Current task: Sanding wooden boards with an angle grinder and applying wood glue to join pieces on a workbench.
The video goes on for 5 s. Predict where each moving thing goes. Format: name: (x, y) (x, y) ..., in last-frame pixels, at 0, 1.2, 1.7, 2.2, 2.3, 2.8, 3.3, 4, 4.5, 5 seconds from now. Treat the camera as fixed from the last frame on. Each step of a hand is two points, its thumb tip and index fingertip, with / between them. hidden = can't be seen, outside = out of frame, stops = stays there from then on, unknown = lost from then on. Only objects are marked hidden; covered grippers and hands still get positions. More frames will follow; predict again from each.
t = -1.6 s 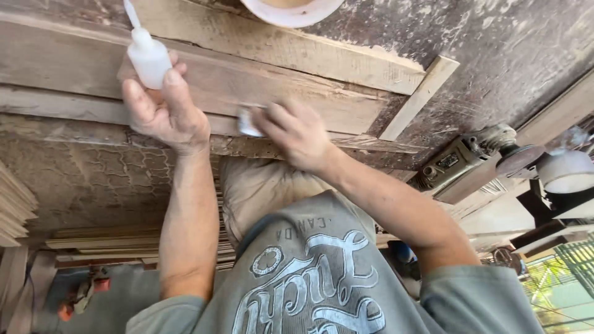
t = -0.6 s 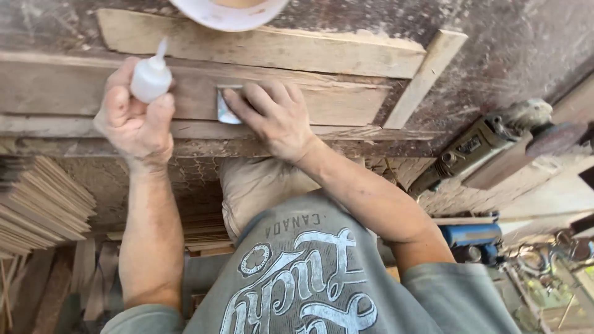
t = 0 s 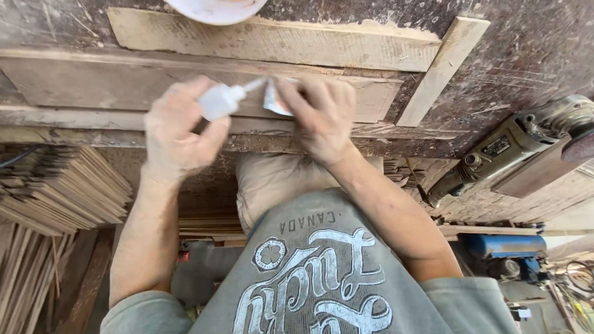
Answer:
small white glue bottle: (221, 101) (289, 102) (270, 98) (259, 98) (246, 99) (404, 154) (591, 25) (572, 30) stops
small bluish folded sandpaper piece: (277, 97) (420, 115) (421, 115) (423, 112) (449, 99) hidden hidden (580, 66) stops
olive-green angle grinder: (501, 148) (501, 148) (501, 148) (501, 148) (501, 148) (501, 148) (501, 148) (521, 124) (340, 198) (92, 206)
left hand: (222, 107)/(227, 94) (296, 115)/(279, 116) (277, 111)/(260, 114) (263, 110)/(248, 116) (250, 109)/(234, 115) (383, 160)/(400, 138) (283, 180)/(274, 166) (225, 184)/(219, 187) (273, 202)/(268, 169) (171, 247)/(164, 238)
right hand: (295, 90)/(285, 78) (434, 104)/(432, 86) (436, 100)/(434, 85) (435, 101)/(436, 87) (460, 95)/(467, 79) (391, 166)/(405, 130) (543, 19)/outside (495, 117)/(539, 127) (303, 217)/(327, 179) (65, 255)/(68, 226)

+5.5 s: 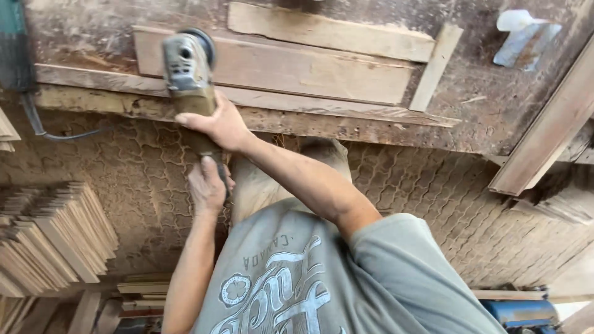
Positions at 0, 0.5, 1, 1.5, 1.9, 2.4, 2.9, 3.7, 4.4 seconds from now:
olive-green angle grinder: (195, 104) (366, 120) (320, 117) (375, 112) (390, 120) (208, 103) (281, 120) (341, 139) (305, 131)
left hand: (204, 155)/(229, 175) (341, 168)/(325, 171) (313, 164)/(307, 174) (357, 163)/(344, 168) (365, 165)/(346, 164) (216, 162)/(221, 167) (272, 170)/(265, 181) (320, 182)/(306, 187) (306, 177)/(293, 187)
right hand: (177, 121)/(190, 102) (349, 129)/(351, 122) (306, 134)/(316, 113) (361, 126)/(369, 106) (375, 128)/(379, 119) (182, 126)/(196, 105) (263, 138)/(278, 116) (322, 147)/(335, 130) (298, 150)/(310, 130)

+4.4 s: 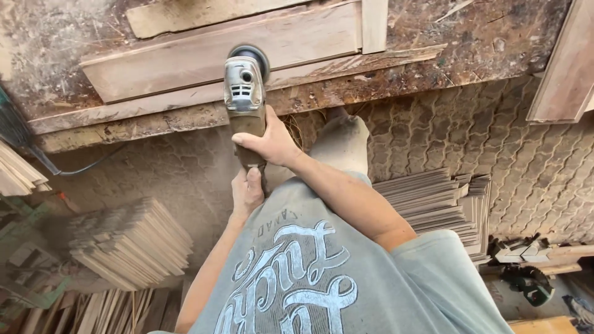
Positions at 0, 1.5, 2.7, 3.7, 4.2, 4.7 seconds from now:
wide pinkish wooden board: (223, 50) (223, 50) (223, 50) (223, 50) (222, 44) (219, 62)
olive-green angle grinder: (246, 116) (221, 103) (161, 137) (330, 99) (133, 244) (87, 260)
left hand: (260, 163)/(259, 175) (230, 156)/(234, 166) (182, 185)/(201, 193) (339, 150)/(317, 107) (172, 236)/(139, 226) (99, 270)/(88, 244)
right hand: (235, 139)/(253, 113) (196, 128)/(210, 103) (146, 165)/(166, 138) (325, 163)/(331, 123) (207, 70)/(174, 33) (186, 49)/(194, 63)

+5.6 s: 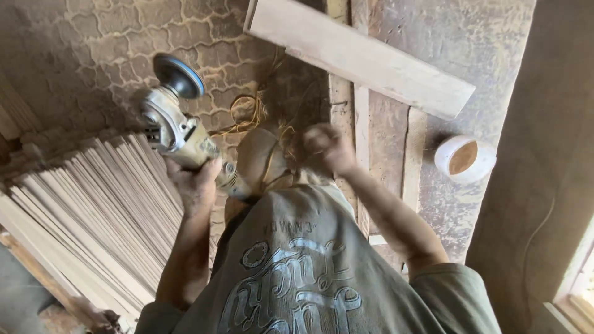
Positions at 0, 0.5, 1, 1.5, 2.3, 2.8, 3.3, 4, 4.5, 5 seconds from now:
wide pinkish wooden board: (360, 58) (360, 58) (360, 58) (357, 56) (331, 77) (332, 79) (330, 78) (354, 118) (355, 105) (356, 89)
olive-green angle grinder: (193, 147) (194, 125) (160, 121) (183, 137) (267, 93) (273, 102) (272, 101) (232, 89) (198, 133) (193, 114)
left hand: (220, 157)/(188, 136) (219, 121)/(195, 123) (197, 135)/(153, 111) (219, 148)/(188, 131) (275, 119)/(258, 93) (279, 126)/(264, 102) (277, 127)/(263, 104) (253, 101)/(238, 76) (225, 145)/(202, 122) (215, 136)/(193, 104)
right hand: (312, 136)/(307, 132) (252, 170)/(250, 139) (337, 101)/(355, 57) (353, 70)/(373, 66) (347, 119)/(363, 100) (347, 119)/(364, 101) (348, 120)/(364, 102) (367, 141)/(377, 150) unknown

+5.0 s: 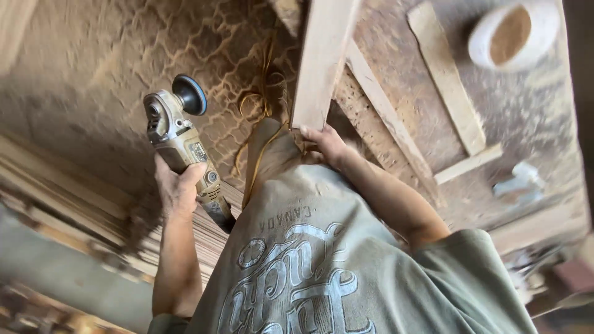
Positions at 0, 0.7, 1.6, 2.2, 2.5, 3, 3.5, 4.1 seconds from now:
wide pinkish wooden board: (329, 32) (348, 97) (340, 112) (349, 94) (384, 21) (384, 21) (384, 21) (379, 34)
olive-green angle grinder: (186, 153) (263, 137) (284, 171) (271, 191) (234, 158) (307, 241) (442, 302) (459, 231)
left hand: (212, 162)/(183, 143) (261, 169)/(245, 115) (273, 198)/(266, 160) (258, 220)/(253, 181) (235, 199)/(218, 149) (293, 286)/(306, 265) (418, 332)/(465, 312) (364, 120)/(347, 115)
right hand: (300, 130)/(305, 128) (323, 179)/(334, 171) (318, 182)/(320, 179) (335, 163)/(334, 166) (349, 160)/(354, 156) (270, 239)/(276, 201) (407, 299)/(434, 272) (439, 222)/(453, 235)

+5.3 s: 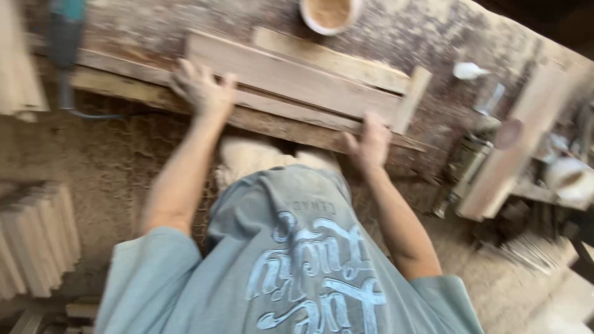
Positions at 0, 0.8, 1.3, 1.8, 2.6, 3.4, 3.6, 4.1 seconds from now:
wide pinkish wooden board: (295, 82) (292, 82) (292, 82) (292, 82) (306, 87) (300, 86) stops
teal angle grinder with yellow pad: (67, 23) (119, 32) (265, 154) (342, 166) (219, 126) (157, 43) stops
left hand: (226, 76)/(206, 71) (133, 67)/(123, 47) (270, 187)/(264, 162) (334, 199)/(324, 175) (235, 152)/(216, 139) (213, 68)/(199, 54) (225, 62)/(210, 51) (180, 63)/(152, 48)
right hand: (344, 136)/(364, 116) (236, 129)/(246, 106) (255, 159)/(266, 128) (340, 162)/(351, 124) (321, 114)/(332, 83) (300, 107)/(315, 96) (298, 106)/(314, 97) (293, 114)/(302, 104)

